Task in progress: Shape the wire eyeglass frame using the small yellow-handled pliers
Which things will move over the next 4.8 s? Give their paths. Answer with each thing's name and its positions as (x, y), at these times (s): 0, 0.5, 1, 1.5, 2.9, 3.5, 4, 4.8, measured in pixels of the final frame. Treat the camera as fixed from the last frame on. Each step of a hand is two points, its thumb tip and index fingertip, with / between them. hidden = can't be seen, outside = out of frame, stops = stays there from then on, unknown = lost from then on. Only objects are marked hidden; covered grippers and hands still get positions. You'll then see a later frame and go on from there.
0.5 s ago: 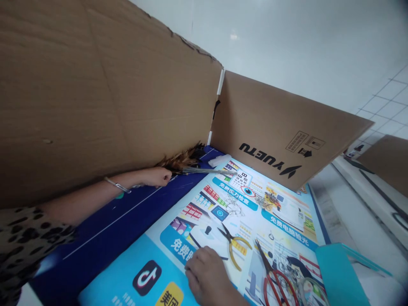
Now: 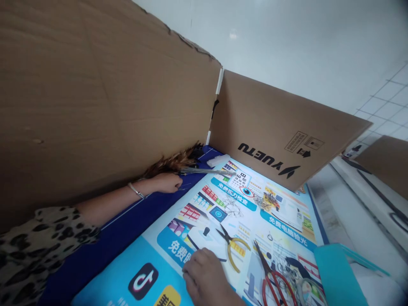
small grey feather: hidden hidden hidden hidden (183, 175) (199, 223) (206, 244) (203, 251)
left hand: (180, 187)/(182, 183) (177, 189)/(179, 185) (177, 188)/(179, 184) (186, 186)/(188, 182) (186, 178)/(187, 174) (202, 221)/(198, 221) (201, 247)/(203, 253) (202, 252)/(208, 253)
right hand: (185, 275)/(183, 273) (185, 275)/(184, 272) (185, 276)/(183, 273) (183, 278)/(181, 274) (183, 278)/(182, 273) (201, 255)/(197, 258) (206, 249)/(209, 239) (203, 250)/(200, 249)

